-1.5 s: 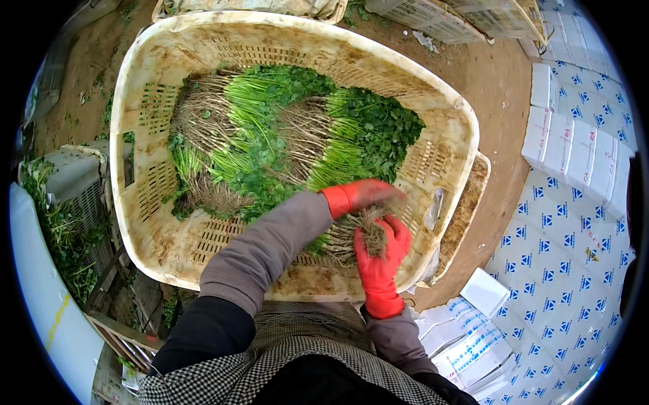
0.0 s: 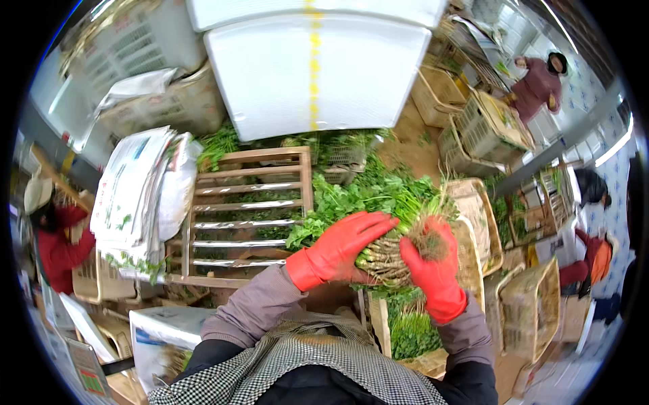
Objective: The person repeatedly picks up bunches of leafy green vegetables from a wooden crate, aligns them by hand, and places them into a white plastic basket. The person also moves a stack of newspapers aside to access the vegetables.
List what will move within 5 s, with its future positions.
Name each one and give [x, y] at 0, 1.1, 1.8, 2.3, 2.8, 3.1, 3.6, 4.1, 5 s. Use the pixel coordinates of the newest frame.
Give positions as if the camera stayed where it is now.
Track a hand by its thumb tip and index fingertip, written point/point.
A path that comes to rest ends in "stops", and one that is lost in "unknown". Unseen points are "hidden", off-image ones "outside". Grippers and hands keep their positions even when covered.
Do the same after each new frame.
large bunch of cilantro with roots: [377, 225] [241, 225] [217, 222] stops
small bunch of cilantro with roots: hidden hidden [280, 204] [284, 199] [293, 202] [298, 206] [281, 205] [376, 146] [171, 376]
left hand: [373, 281]/[399, 220] [284, 224]/[281, 201] [270, 235]/[244, 197] [288, 207]/[277, 196] [274, 225]/[272, 208] [258, 233]/[270, 215] [263, 206]/[263, 194] [269, 215]/[270, 197] [186, 358]/[174, 334]
right hand: [401, 241]/[410, 233] [276, 175]/[281, 182] [268, 187]/[273, 185] [273, 185]/[274, 178] [293, 181]/[290, 182] [292, 181]/[291, 183] [265, 190]/[266, 185] [370, 132]/[369, 125] [145, 336]/[147, 336]

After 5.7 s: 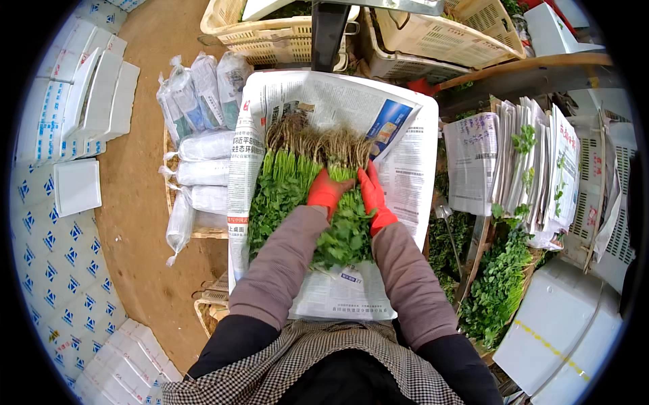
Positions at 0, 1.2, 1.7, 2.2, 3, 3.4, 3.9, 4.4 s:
small bunch of cilantro with roots: [345, 197] [338, 191] [352, 209] [352, 209] [352, 209] [352, 209] hidden hidden
newspaper sheet: [563, 170] [563, 170] [563, 170] [560, 169] [537, 202] [532, 215] [347, 182] [325, 206]
left hand: [352, 179]/[328, 170] [353, 231]/[354, 205] [352, 226]/[354, 201] [282, 212]/[287, 198] [526, 198]/[521, 187] [536, 227]/[527, 206] [277, 110]/[262, 103] [252, 116]/[225, 94]
right hand: [363, 169]/[373, 158] [349, 147]/[348, 148] [453, 217]/[454, 207] [553, 186]/[559, 183] [543, 255]/[537, 246] [522, 232]/[522, 219] [378, 307]/[382, 286] [329, 280]/[339, 256]

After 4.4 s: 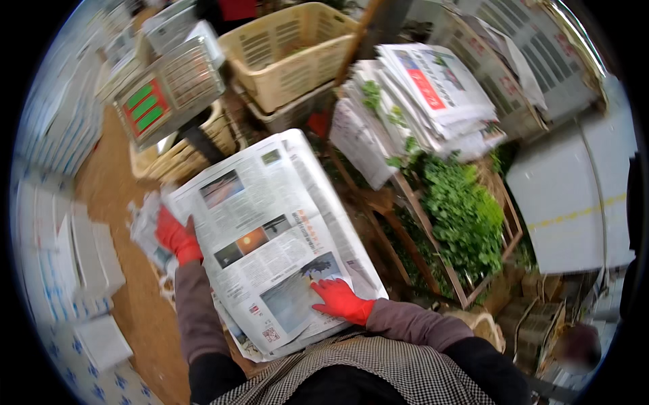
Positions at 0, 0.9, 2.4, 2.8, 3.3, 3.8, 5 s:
large bunch of cilantro with roots: [469, 211] [469, 211] [474, 208] [474, 209] [486, 210] [463, 209] [477, 216]
newspaper sheet: [264, 248] [269, 197] stops
left hand: [191, 217]/[168, 211] [473, 224]/[481, 207] [450, 249]/[473, 225] [468, 244]/[485, 222] [483, 226]/[493, 218] [482, 277]/[492, 268] [495, 219]/[481, 211]
right hand: [315, 306]/[313, 283] [516, 240]/[504, 233] [496, 225]/[496, 227] [485, 225]/[480, 229] [522, 251]/[517, 252] [506, 218]/[497, 220] [506, 229]/[501, 220]

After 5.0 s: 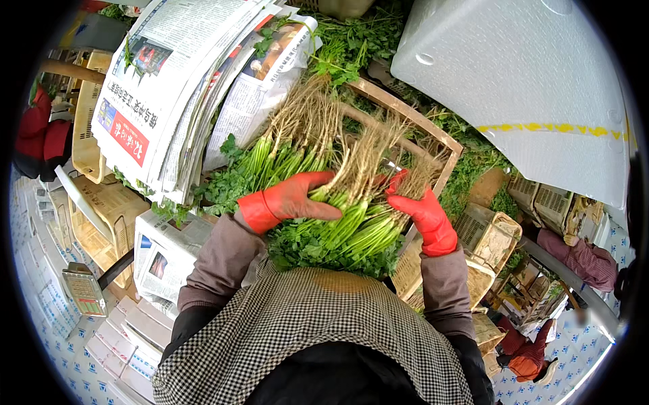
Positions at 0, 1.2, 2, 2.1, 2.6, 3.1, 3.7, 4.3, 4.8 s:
large bunch of cilantro with roots: [330, 192] [329, 225] [340, 222] [390, 224] [467, 230] [327, 198] [315, 186] [312, 172] [316, 183]
left hand: [338, 215]/[338, 176] [369, 194]/[365, 186] [351, 190]/[363, 171] [342, 177]/[354, 161] [403, 289]/[417, 226] [355, 220]/[345, 180] [307, 192]/[299, 181] [269, 167]/[245, 135] [292, 164]/[287, 152]
right hand: [388, 201]/[386, 175] [384, 245]/[375, 233] [402, 204]/[401, 194] [509, 221]/[504, 202] [483, 256]/[495, 240] [360, 142]/[378, 118] [336, 155]/[340, 145] [312, 127]/[323, 121] [319, 137]/[357, 124]

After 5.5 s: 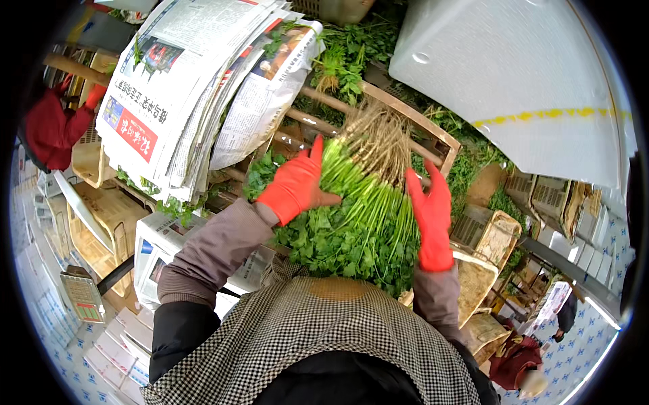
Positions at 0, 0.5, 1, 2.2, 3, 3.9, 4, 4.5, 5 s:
large bunch of cilantro with roots: [360, 197] [352, 189] [333, 182] [331, 192] [346, 202] [329, 205] [329, 192] [327, 189] [354, 208]
left hand: [334, 196]/[316, 135] [309, 184]/[321, 138] [294, 189]/[290, 144] [305, 227]/[298, 171] [340, 189]/[345, 153] [292, 158]/[293, 144] [311, 153]/[317, 151] [295, 171]/[280, 131] [302, 176]/[292, 167]
right hand: [409, 174]/[429, 164] [394, 155]/[408, 147] [368, 142]/[377, 143] [310, 177]/[317, 145] [350, 227]/[349, 222] [355, 153]/[342, 155] [350, 141]/[338, 146] [337, 156]/[365, 126] [417, 202]/[427, 182]

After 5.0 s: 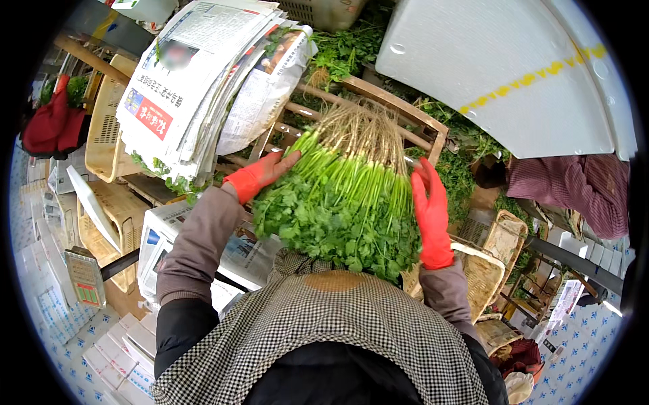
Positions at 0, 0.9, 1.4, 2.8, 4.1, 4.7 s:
large bunch of cilantro with roots: [347, 187] [346, 186] [341, 181] [333, 178] [223, 258] [219, 297]
left hand: [298, 157]/[291, 156] [332, 180]/[327, 145] [334, 183]/[336, 151] [319, 238]/[329, 215] [239, 310]/[184, 275] [233, 318]/[224, 300]
right hand: [405, 176]/[416, 160] [359, 159]/[360, 144] [348, 156]/[348, 153] [364, 206]/[375, 178] [274, 232]/[260, 219] [217, 298]/[221, 282]

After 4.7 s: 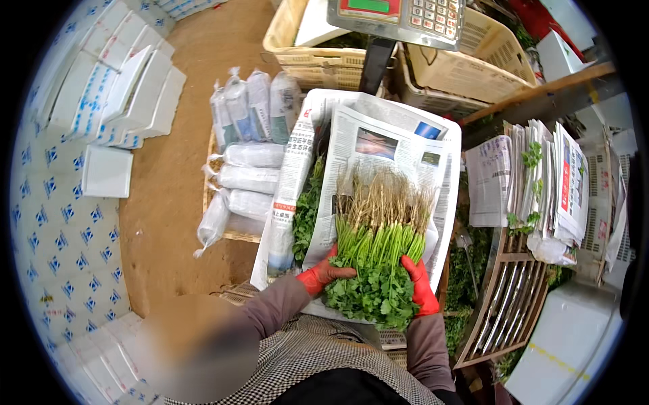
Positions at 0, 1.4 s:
large bunch of cilantro with roots: [378, 246] [367, 159]
left hand: [355, 274]/[351, 240] [369, 122]/[375, 114]
right hand: [407, 260]/[402, 246] [357, 206]/[351, 199]

